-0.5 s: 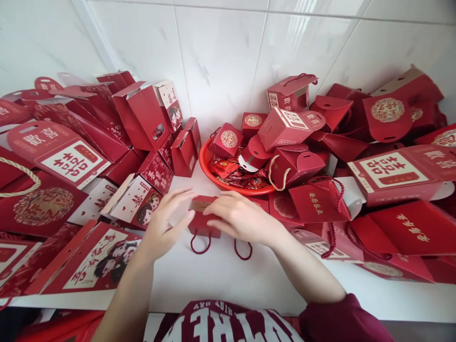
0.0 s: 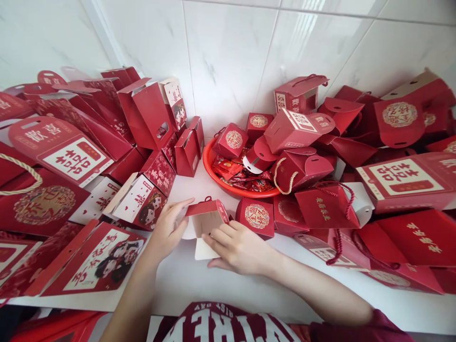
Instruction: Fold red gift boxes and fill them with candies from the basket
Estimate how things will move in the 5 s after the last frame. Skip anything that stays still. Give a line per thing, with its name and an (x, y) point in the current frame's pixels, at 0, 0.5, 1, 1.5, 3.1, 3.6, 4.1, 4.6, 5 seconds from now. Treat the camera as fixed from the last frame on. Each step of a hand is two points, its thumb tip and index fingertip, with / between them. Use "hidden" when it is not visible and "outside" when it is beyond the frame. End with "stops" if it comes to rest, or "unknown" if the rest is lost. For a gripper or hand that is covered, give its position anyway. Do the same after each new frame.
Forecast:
red gift box with double-happiness label: (207, 224) (209, 224) (202, 223) (206, 228) (209, 229) (210, 227) (211, 220) (206, 213) (210, 216)
left hand: (186, 216)/(194, 200) (197, 220)/(201, 208) (187, 207)/(177, 188) (201, 250)/(195, 203) (201, 247)/(206, 207) (203, 248)/(207, 206) (205, 243)/(197, 200) (206, 234)/(199, 193) (213, 240)/(199, 199)
right hand: (210, 257)/(206, 238) (223, 239)/(224, 243) (221, 228)/(223, 233) (232, 224)/(213, 199) unknown

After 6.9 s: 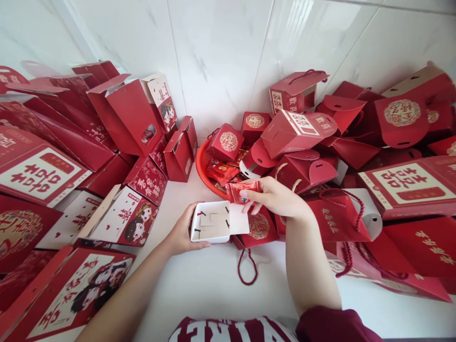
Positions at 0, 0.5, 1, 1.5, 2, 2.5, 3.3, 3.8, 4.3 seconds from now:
red-orange candy packet: (242, 192) (218, 226) stops
red and white candy packet: hidden hidden hidden (240, 188) (243, 185) (250, 174) (208, 159) stops
small dark red candy: hidden hidden hidden hidden hidden hidden hidden (253, 176) (204, 231)
right hand: (238, 193)/(231, 197) (255, 175)/(248, 184) (243, 189)/(246, 194) (238, 192)/(239, 199) (244, 181)/(240, 185) (252, 167)/(244, 173) (250, 174)/(245, 181) (247, 183)/(248, 171) (250, 174)/(243, 187)

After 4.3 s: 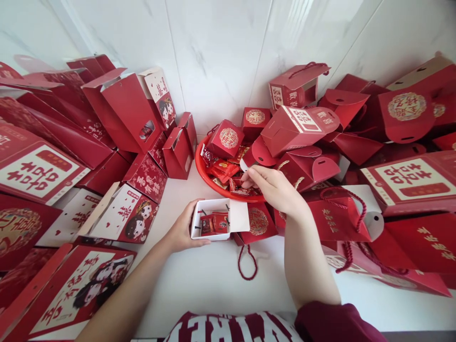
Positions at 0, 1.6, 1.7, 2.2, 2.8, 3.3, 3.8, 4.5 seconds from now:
red gift box with double-happiness label: (214, 219) (214, 220) (213, 220) (214, 219) (209, 226) (205, 227) (192, 229) (193, 231)
left hand: (210, 242)/(205, 201) (210, 242)/(205, 201) (210, 242)/(205, 201) (210, 242)/(204, 200) (165, 207)/(182, 192) (182, 214)/(189, 203) (186, 217)/(187, 201) (186, 240)/(189, 216)
right hand: (250, 171)/(243, 183) (233, 184)/(240, 196) (234, 183)/(239, 196) (244, 191)/(233, 186) (244, 195)/(233, 200) (247, 211)/(238, 216) (220, 265)/(194, 237) (198, 239)/(201, 224)

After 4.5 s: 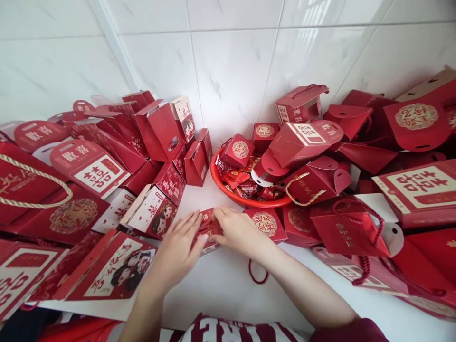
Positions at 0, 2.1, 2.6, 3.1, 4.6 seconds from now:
red gift box with double-happiness label: (207, 230) (57, 98) (64, 98) (81, 100) (81, 100)
red gift box with gold round emblem: (264, 224) (256, 225) (253, 228) (265, 224) (237, 221)
left hand: (201, 234)/(205, 214) (70, 84)/(32, 84) unknown
right hand: (211, 234)/(214, 221) (255, 207)/(255, 214) (247, 212)/(250, 217) (277, 212)/(270, 212) (253, 209)/(245, 212)

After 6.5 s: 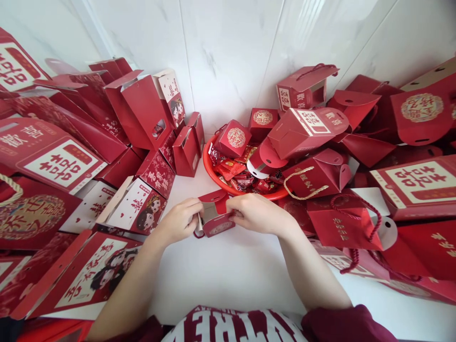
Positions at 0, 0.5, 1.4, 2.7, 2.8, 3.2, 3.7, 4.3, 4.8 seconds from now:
red gift box with gold round emblem: (215, 215) (217, 218) (215, 220) (223, 231) (223, 233) (223, 229) (225, 227) (229, 224) (230, 226)
left hand: (194, 215)/(202, 220) (196, 214)/(204, 220) (211, 239)/(201, 238) (224, 239)/(209, 237) (226, 243)/(214, 233) (226, 259)/(233, 207) (223, 250)/(224, 198) (228, 252)/(224, 202) (228, 253)/(224, 205)
right hand: (235, 217)/(234, 219) (224, 235)/(229, 235) (225, 211)/(233, 215) (241, 222)/(243, 233) (239, 223)/(242, 236) (237, 225)/(242, 237) (226, 258)/(234, 204) (228, 247)/(244, 199) (229, 249)/(243, 200)

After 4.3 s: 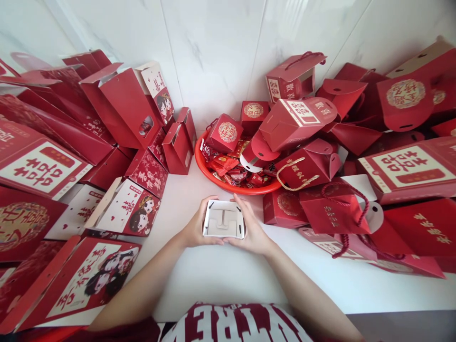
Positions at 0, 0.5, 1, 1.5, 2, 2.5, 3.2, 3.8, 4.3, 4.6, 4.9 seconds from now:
pink-red flowered candy packet: hidden hidden hidden hidden hidden hidden hidden (253, 186) (245, 193) (224, 227) (215, 221)
left hand: (223, 248)/(218, 199) (224, 249)/(218, 202) (223, 237)/(215, 202) (221, 241)/(217, 202) stops
right hand: (224, 243)/(237, 194) (224, 245)/(236, 196) (223, 239)/(232, 197) (262, 183)/(251, 184) (251, 178)/(248, 176) unknown

